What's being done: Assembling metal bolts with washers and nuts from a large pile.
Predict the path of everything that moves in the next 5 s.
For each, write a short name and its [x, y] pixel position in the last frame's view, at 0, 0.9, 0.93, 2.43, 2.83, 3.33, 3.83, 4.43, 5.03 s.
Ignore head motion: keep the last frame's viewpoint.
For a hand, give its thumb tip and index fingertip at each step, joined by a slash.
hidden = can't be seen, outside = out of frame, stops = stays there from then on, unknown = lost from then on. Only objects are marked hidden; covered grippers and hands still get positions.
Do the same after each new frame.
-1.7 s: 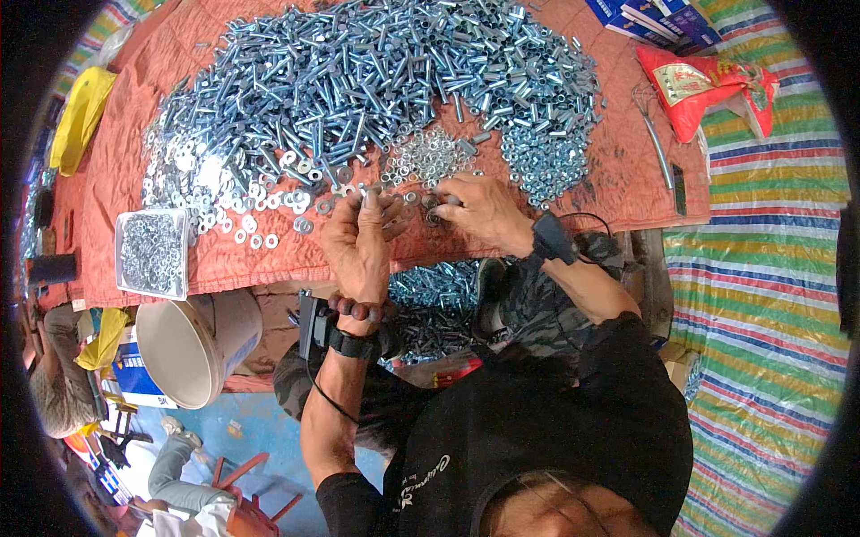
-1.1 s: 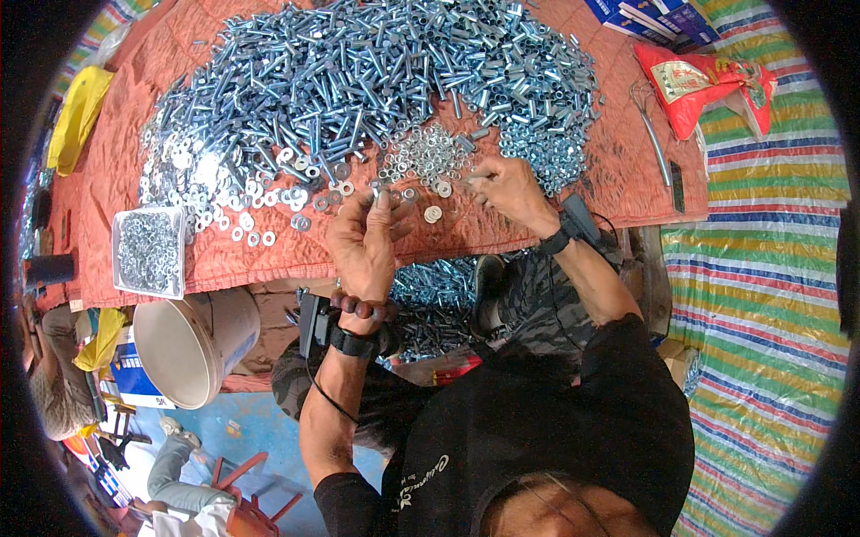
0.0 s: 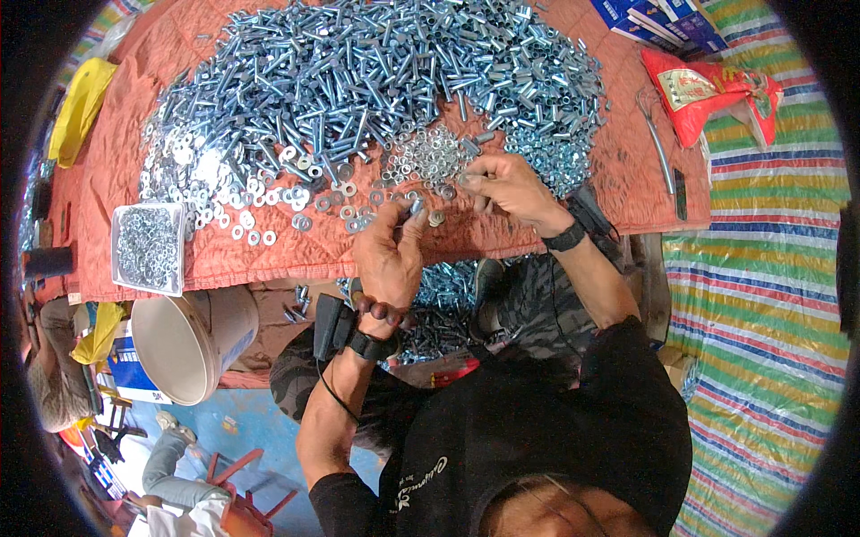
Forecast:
steel bolt with sleeve: [414, 208] [425, 217] [426, 215] [444, 203] [448, 205] [446, 201] [427, 192] [433, 201] [436, 210]
small metal washer: [461, 179] hidden hidden [456, 195] [457, 201] hidden hidden hidden hidden
steel hex nut: hidden hidden hidden hidden hidden hidden hidden [470, 176] [445, 204]
left hand: [418, 211]/[415, 206] [418, 230]/[421, 207] [417, 230]/[423, 208] [430, 221]/[436, 196] [432, 220]/[443, 194] [444, 214]/[445, 192] [433, 199]/[433, 192] [435, 211]/[429, 204] [434, 220]/[433, 206]
right hand: [464, 182]/[466, 187] [453, 205]/[448, 218] [453, 204]/[448, 217] [465, 198]/[462, 200] [470, 206]/[460, 199] [461, 205]/[461, 189] [512, 177]/[512, 165] [474, 185]/[466, 174] [456, 202]/[460, 190]

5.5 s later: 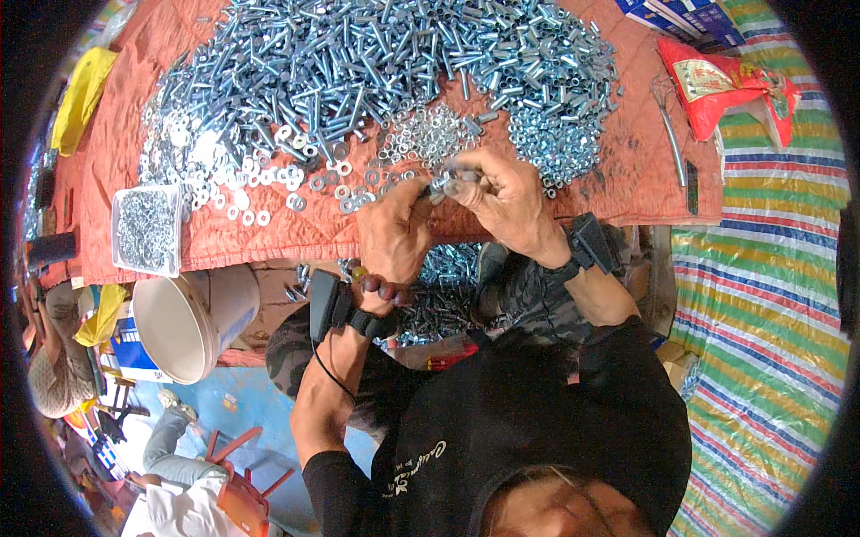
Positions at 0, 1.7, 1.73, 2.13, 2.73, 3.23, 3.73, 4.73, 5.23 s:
steel bolt with sleeve: [435, 188] [426, 185] [424, 180] [471, 244] hidden hidden hidden hidden hidden
steel bolt: hidden hidden hidden hidden [428, 157] [405, 183] [426, 174] [436, 182] [431, 197]
left hand: [428, 200]/[429, 186] [413, 198]/[413, 184] [411, 198]/[411, 183] [457, 254]/[456, 244] [424, 189]/[418, 174] [419, 187]/[420, 185] [417, 188]/[419, 168] [426, 193]/[432, 176] [432, 198]/[444, 205]
right hand: [454, 183]/[457, 169] [467, 215]/[447, 194] [461, 226]/[442, 210] [451, 109]/[457, 112] [433, 159]/[437, 149] [457, 89]/[471, 82] [472, 127]/[474, 114] [454, 179]/[445, 158] [446, 213]/[437, 187]

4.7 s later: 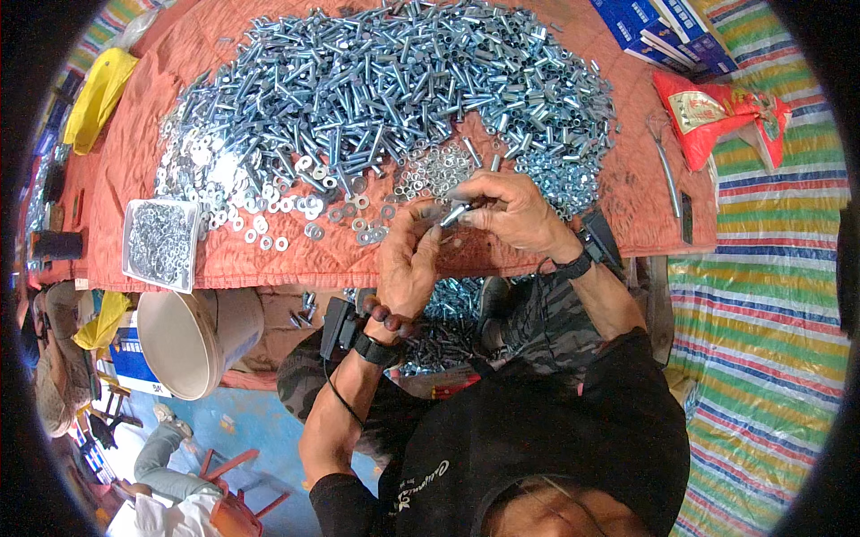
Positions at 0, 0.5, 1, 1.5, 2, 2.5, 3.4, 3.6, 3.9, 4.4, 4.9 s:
steel bolt: [449, 219] [443, 233] [394, 209] [386, 208] [391, 207] [410, 210] [448, 226] [449, 230] [449, 229] [431, 216] [423, 211]
small metal washer: hidden hidden hidden hidden hidden [492, 184] [463, 208] [456, 217] [456, 219] hidden hidden
left hand: [439, 229]/[445, 213] [445, 234]/[454, 240] [398, 215]/[419, 229] [382, 211]/[407, 224] [393, 212]/[420, 224] [411, 217]/[431, 224] [449, 234]/[448, 235] [449, 240]/[448, 233] [447, 239]/[447, 227] [436, 226]/[438, 226] [430, 221]/[437, 229]
right hand: [466, 217]/[457, 196] [457, 248]/[449, 224] [479, 208]/[481, 200] [477, 210]/[481, 204] [503, 179]/[503, 177] [500, 180]/[499, 177] [474, 204]/[464, 197] [466, 214]/[451, 209] [471, 215]/[452, 211] [513, 182]/[513, 175] [522, 188]/[527, 178]

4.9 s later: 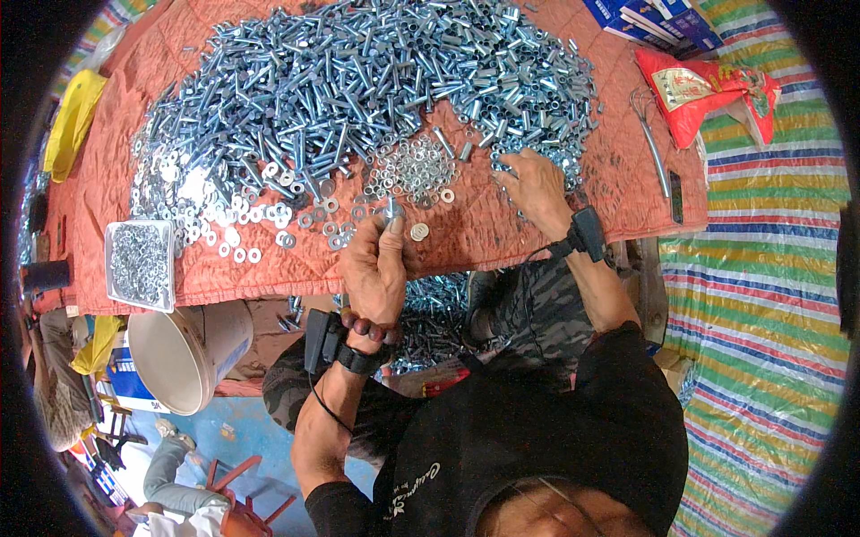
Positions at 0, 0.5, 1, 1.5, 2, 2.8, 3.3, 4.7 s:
steel bolt: [392, 211] [414, 220] [417, 224] [417, 229] [427, 219] [426, 211] [421, 207] hidden
steel bolt: [445, 142] [445, 142] [445, 142] [445, 142] [445, 142] [445, 142] [445, 142] [455, 240]
steel hex nut: hidden hidden [424, 216] [425, 223] [442, 209] [437, 202] [426, 201] hidden
left hand: [399, 221]/[409, 228] [417, 230]/[420, 238] [419, 234]/[419, 235] [404, 245]/[407, 227] [412, 237]/[418, 217] [420, 219]/[415, 213] [422, 222]/[413, 209] [441, 250]/[446, 234]
right hand: [500, 176]/[505, 166] [494, 170]/[504, 170] [434, 222]/[432, 207] [429, 226]/[431, 213] [483, 197]/[446, 209] [483, 213]/[443, 209] [459, 218]/[437, 204] [469, 227]/[464, 222]

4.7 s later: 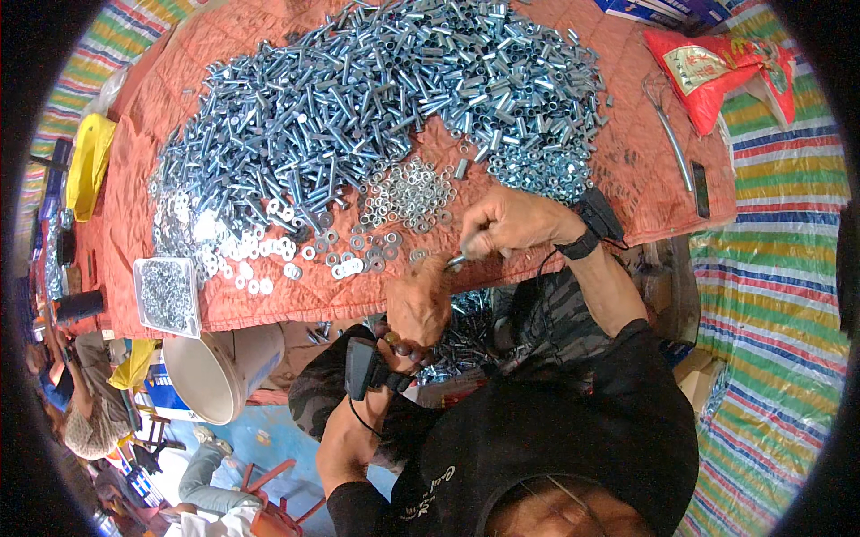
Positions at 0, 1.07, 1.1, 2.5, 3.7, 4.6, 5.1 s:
steel bolt: [456, 260] [428, 245] [428, 244] [369, 237] [367, 234] [412, 241] [419, 242]
short metal sleeve: [461, 169] [449, 227] [448, 226] hidden hidden hidden hidden
left hand: [444, 270]/[448, 254] [428, 253]/[425, 250] [428, 252]/[426, 248] [373, 245]/[378, 230] [373, 238]/[389, 227] [420, 246]/[416, 240] [427, 248]/[421, 241]
right hand: [470, 246]/[466, 241] [458, 233]/[448, 218] [458, 233]/[448, 218] [438, 228]/[439, 217] [468, 188]/[468, 185] [479, 206]/[471, 200] [473, 199]/[466, 193]

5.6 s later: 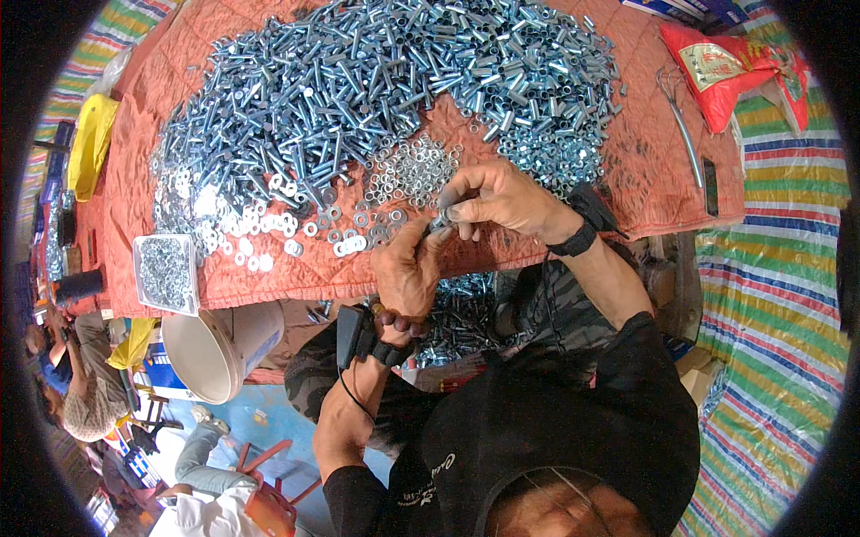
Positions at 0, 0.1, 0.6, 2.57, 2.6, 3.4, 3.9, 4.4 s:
right hand: [456, 211]/[445, 210] [456, 213]/[445, 211] [452, 221]/[446, 213] [456, 232]/[455, 219] [456, 232]/[456, 218] [452, 226]/[450, 210] [455, 234]/[453, 219] [451, 211]/[464, 205]

